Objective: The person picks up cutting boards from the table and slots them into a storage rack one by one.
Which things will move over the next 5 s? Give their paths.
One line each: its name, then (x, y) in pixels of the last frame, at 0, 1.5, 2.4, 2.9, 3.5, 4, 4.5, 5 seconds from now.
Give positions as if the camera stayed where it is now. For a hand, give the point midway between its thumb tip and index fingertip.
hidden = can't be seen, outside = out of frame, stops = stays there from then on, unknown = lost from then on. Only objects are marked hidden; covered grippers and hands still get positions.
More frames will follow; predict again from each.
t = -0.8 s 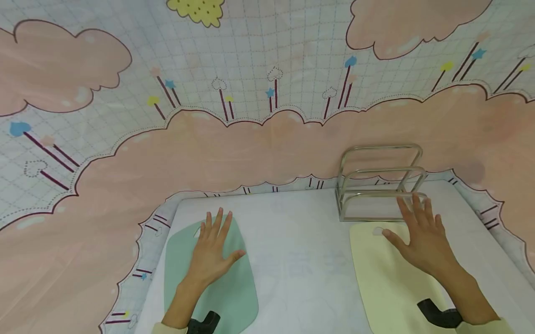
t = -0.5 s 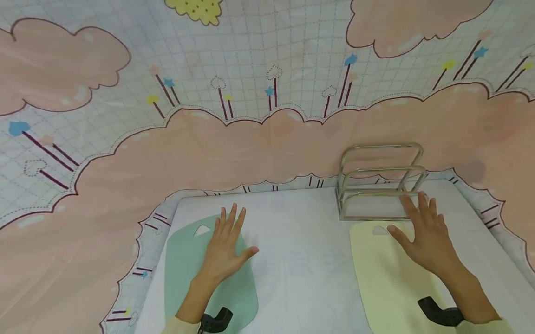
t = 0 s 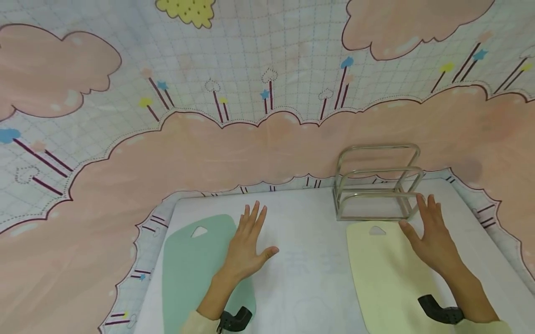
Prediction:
metal wire rack: (377, 183) (377, 183) (373, 185) (365, 184) (356, 185) (349, 186) (342, 187) (334, 189)
left hand: (266, 227) (345, 207) (344, 203) (336, 209) (329, 210) (322, 212) (317, 214) (310, 217)
right hand: (405, 207) (420, 201) (410, 198) (401, 198) (392, 199) (383, 199) unknown

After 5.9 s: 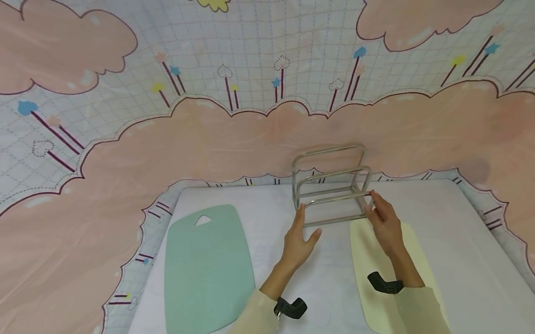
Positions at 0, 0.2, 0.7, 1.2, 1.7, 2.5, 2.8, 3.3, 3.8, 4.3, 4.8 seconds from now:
metal wire rack: (331, 186) (328, 187) (322, 189) (316, 190) (309, 192) (305, 198) (305, 200) stops
left hand: (306, 216) (304, 217) (297, 220) (292, 222) (284, 225) (274, 228) (270, 229) (269, 231) (269, 231) (257, 238) (214, 249)
right hand: (363, 199) (361, 200) (354, 201) (349, 203) (341, 206) (335, 216) (333, 220) (332, 224) (330, 226) (329, 235) (284, 246)

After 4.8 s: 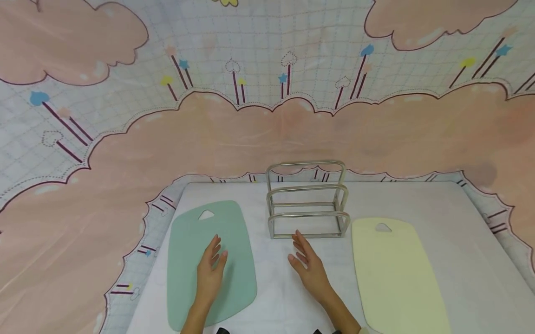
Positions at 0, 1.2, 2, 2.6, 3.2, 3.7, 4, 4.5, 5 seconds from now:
green cutting board: (211, 264) (211, 264) (212, 261) (211, 260) (210, 252) (209, 250) (206, 246) (204, 237) (203, 235)
left hand: (216, 244) (159, 257) (166, 254) (161, 254) (155, 253) (150, 255) (145, 254) (142, 247) (142, 240)
right hand: (286, 243) (243, 251) (242, 246) (246, 240) (249, 232) (248, 229) (246, 227) (248, 223) (244, 226)

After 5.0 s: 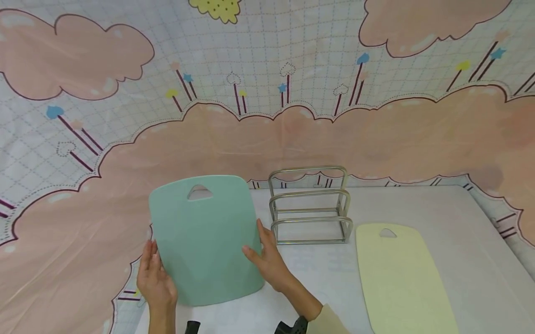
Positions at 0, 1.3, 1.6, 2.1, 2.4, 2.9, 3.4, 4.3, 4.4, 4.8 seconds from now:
green cutting board: (206, 240) (202, 228) (201, 227) (196, 229) (195, 227) (193, 218) (189, 204) (201, 190) (202, 190) (209, 188)
left hand: (148, 246) (152, 239) (151, 239) (151, 242) (146, 246) (142, 241) (140, 231) (155, 211) (157, 210) (164, 206)
right hand: (247, 231) (247, 227) (244, 228) (242, 223) (238, 215) (241, 209) (239, 193) (249, 177) (251, 177) (258, 177)

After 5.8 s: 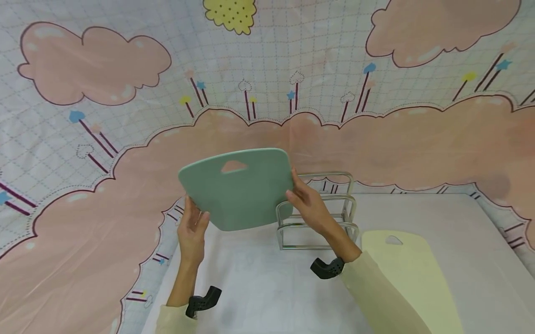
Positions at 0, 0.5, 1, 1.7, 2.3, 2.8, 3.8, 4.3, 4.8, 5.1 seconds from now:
green cutting board: (239, 188) (245, 187) (251, 186) (263, 183) (270, 182) (276, 181) (292, 180) (300, 179) (305, 180) (308, 180)
left hand: (194, 203) (199, 200) (205, 199) (217, 196) (224, 195) (230, 195) (246, 191) (253, 189) (257, 189) (258, 188)
right hand: (284, 180) (290, 179) (295, 178) (308, 175) (314, 174) (322, 175) (339, 175) (346, 174) (350, 175) (352, 176)

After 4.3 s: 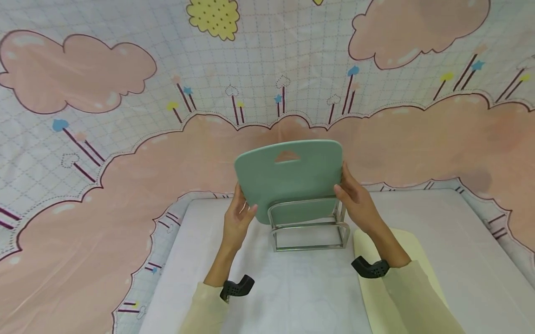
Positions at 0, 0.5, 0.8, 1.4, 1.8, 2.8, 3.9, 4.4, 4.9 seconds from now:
green cutting board: (289, 181) (295, 181) (297, 181) (303, 182) (304, 183) (307, 184) (306, 178) stops
left hand: (243, 192) (247, 192) (248, 191) (253, 190) (251, 191) (255, 192) (257, 182) (257, 177) (257, 177)
right hand: (334, 175) (338, 176) (340, 176) (344, 176) (344, 176) (347, 177) (342, 172) (338, 167) (340, 166)

